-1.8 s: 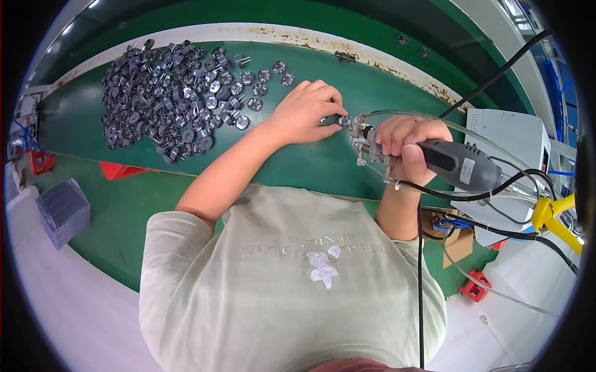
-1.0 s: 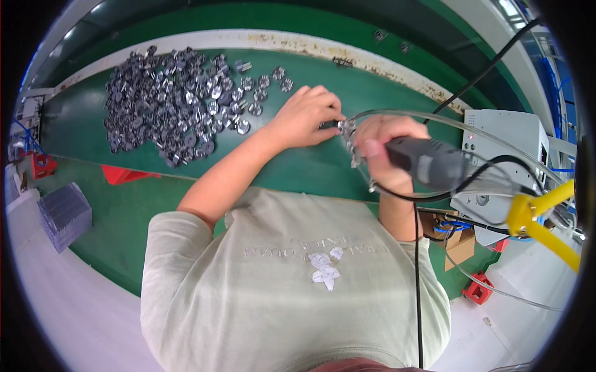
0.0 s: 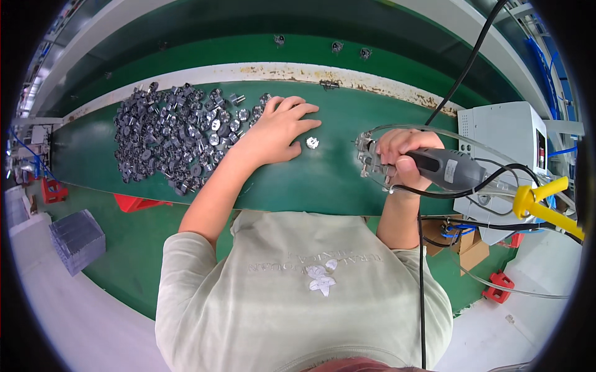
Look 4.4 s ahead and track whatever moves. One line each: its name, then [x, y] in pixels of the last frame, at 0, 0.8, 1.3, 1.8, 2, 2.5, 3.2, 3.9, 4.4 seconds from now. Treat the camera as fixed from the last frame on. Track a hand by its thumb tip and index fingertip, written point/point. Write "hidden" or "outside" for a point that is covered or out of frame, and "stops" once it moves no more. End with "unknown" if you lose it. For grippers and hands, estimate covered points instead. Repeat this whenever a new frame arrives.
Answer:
gray electric screwdriver: [428, 163] [419, 162] [404, 162] [423, 180] [419, 167] [420, 170] [417, 173] [429, 171] [422, 173]
round black plug insert: [312, 142] [334, 148] stops
round black plug insert: [299, 105] [299, 105] [299, 105] [299, 105] [299, 105] [299, 105] [299, 105] [299, 105] [262, 105]
left hand: [296, 143]/[316, 123] [328, 156]/[333, 142] [328, 156]/[333, 143] [328, 155]/[333, 142] [328, 156]/[334, 142] [329, 156]/[334, 141] [331, 155]/[334, 141] [330, 95]/[330, 89] [264, 121]/[262, 117]
right hand: [387, 161]/[406, 148] [376, 162]/[394, 148] [357, 155]/[376, 148] [382, 179]/[399, 164] [379, 168]/[393, 156] [379, 169]/[393, 157] [380, 176]/[391, 162] [403, 177]/[406, 159] [391, 177]/[403, 160]

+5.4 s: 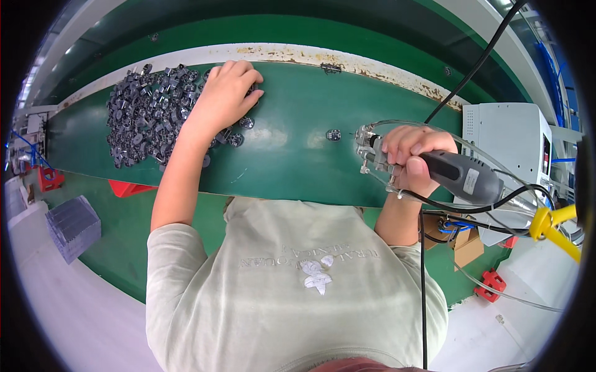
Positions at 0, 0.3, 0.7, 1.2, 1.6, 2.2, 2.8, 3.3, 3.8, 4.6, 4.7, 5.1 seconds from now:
gray electric screwdriver: [441, 167] [447, 177] [444, 176] [427, 170] [422, 169] [390, 160] [422, 141] [421, 158] [425, 161] [420, 156] [419, 156] [409, 150]
round black plug insert: [333, 135] [333, 135] [333, 133] [332, 134] [330, 133] [326, 134] [307, 66] [290, 13] stops
round black plug insert: [447, 71] [447, 71] [447, 71] [447, 71] [447, 71] [447, 71] [447, 71] [391, 33] [321, 131] [319, 133] [319, 133] [318, 139]
left hand: [259, 92]/[259, 79] [323, 145]/[335, 120] [325, 143]/[332, 127] [327, 141]/[333, 129] [327, 141]/[334, 129] [329, 141]/[333, 131] [328, 29]/[333, 8] [382, 54]/[382, 45] [328, 145]/[331, 128] stops
right hand: [405, 157]/[419, 150] [411, 164]/[427, 157] [404, 166]/[420, 158] [393, 169]/[398, 153] [387, 168]/[394, 152] [348, 158]/[366, 147] [373, 135]/[403, 125] [379, 147]/[405, 143] [380, 151]/[402, 145] [374, 146]/[396, 137] [371, 147]/[392, 138] [363, 140]/[387, 127]

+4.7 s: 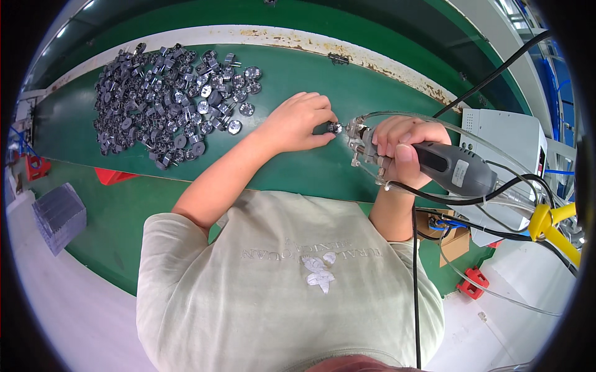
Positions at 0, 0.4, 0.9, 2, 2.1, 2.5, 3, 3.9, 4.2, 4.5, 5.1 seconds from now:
gray electric screwdriver: [433, 160] [424, 153] [443, 180] [430, 171] [429, 170] [428, 170] [403, 169] [445, 174] [443, 175] [453, 174] [447, 168]
round black plug insert: [335, 128] [333, 136] [328, 136] [325, 133] [324, 134] [320, 134] [317, 137] [314, 2] stops
round black plug insert: hidden hidden hidden hidden hidden hidden hidden hidden [276, 85] [331, 123] [334, 127]
left hand: [329, 136]/[332, 122] [331, 137]/[332, 124] [329, 137]/[334, 122] [328, 136]/[335, 123] [328, 136]/[335, 123] [328, 135]/[335, 123] [328, 134]/[334, 123] [266, 76]/[263, 50] [276, 94]/[281, 76] [326, 132]/[340, 113] [328, 135]/[340, 115]
right hand: [386, 146]/[407, 139] [379, 138]/[404, 128] [406, 182]/[440, 154] [396, 165]/[422, 148] [395, 164]/[421, 147] [406, 167]/[422, 146] [362, 155]/[386, 143] [413, 169]/[439, 152] [411, 174]/[437, 154] [418, 171]/[443, 151] [411, 164]/[436, 144]

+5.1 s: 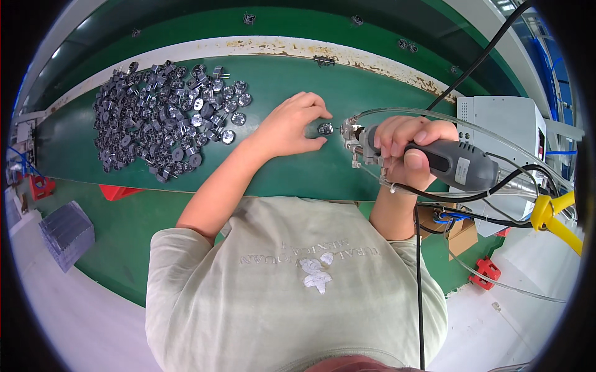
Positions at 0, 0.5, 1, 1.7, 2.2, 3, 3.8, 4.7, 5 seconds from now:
gray electric screwdriver: [436, 159] [428, 152] [419, 156] [433, 164] [421, 157] [424, 174] [424, 160] [448, 171] [439, 170]
round black plug insert: [325, 129] [323, 128] [321, 129] [314, 136] [309, 134] [317, 133] outside stops
pair of black plug inserts: [407, 46] [407, 46] [407, 46] [407, 46] [407, 46] [407, 46] [323, 14] [322, 88] [321, 125]
left hand: [320, 137]/[331, 116] [319, 138]/[327, 124] [320, 138]/[327, 125] [319, 135]/[326, 122] [320, 134]/[326, 122] [316, 130]/[320, 119] [322, 24]/[314, 13] [317, 131]/[326, 115] [314, 135]/[317, 119]
right hand: [397, 158]/[423, 136] [388, 153]/[414, 130] [374, 154]/[398, 132] [406, 168]/[417, 139] [397, 163]/[403, 136] [393, 188]/[401, 155] [385, 163]/[407, 142] [421, 175]/[433, 149] [404, 174]/[423, 149]

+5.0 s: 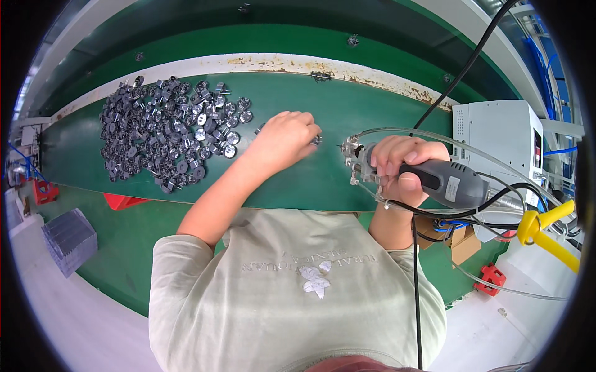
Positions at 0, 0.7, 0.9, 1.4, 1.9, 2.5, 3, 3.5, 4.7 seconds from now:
gray electric screwdriver: [428, 178] [437, 180] [441, 176] [420, 162] [423, 170] [417, 167] [411, 165] [428, 187] hidden
round black plug insert: [352, 41] [352, 41] [352, 41] [340, 96] [321, 140] [319, 140] [315, 141] [312, 146] [308, 144]
left hand: [313, 148]/[315, 133] [264, 126]/[270, 104] [323, 69]/[325, 42] [348, 106]/[348, 91] [322, 152]/[324, 136] stops
right hand: [394, 183]/[412, 158] [403, 183]/[424, 162] [405, 175]/[428, 158] [387, 160]/[412, 141] [393, 167]/[410, 148] [390, 167]/[403, 147] [377, 155]/[392, 143] [404, 197]/[415, 166] unknown

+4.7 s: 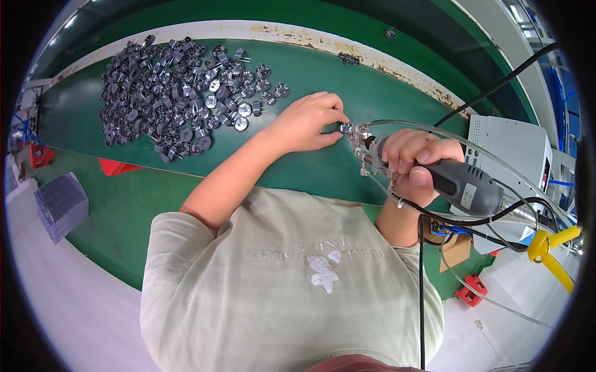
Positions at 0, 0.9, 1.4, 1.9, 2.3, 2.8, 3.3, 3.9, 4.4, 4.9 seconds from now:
gray electric screwdriver: hidden [436, 176] [445, 179] [465, 174] [459, 166] [454, 164] [454, 163] [441, 160] [465, 197] [446, 175]
round black plug insert: [346, 128] [349, 131] [326, 53] outside stops
round black plug insert: [390, 33] [390, 33] [390, 33] [348, 110] [349, 124] stops
left hand: [336, 134]/[344, 122] [335, 133]/[342, 122] [338, 19]/outside [347, 116]/[359, 96] [341, 132]/[347, 117] stops

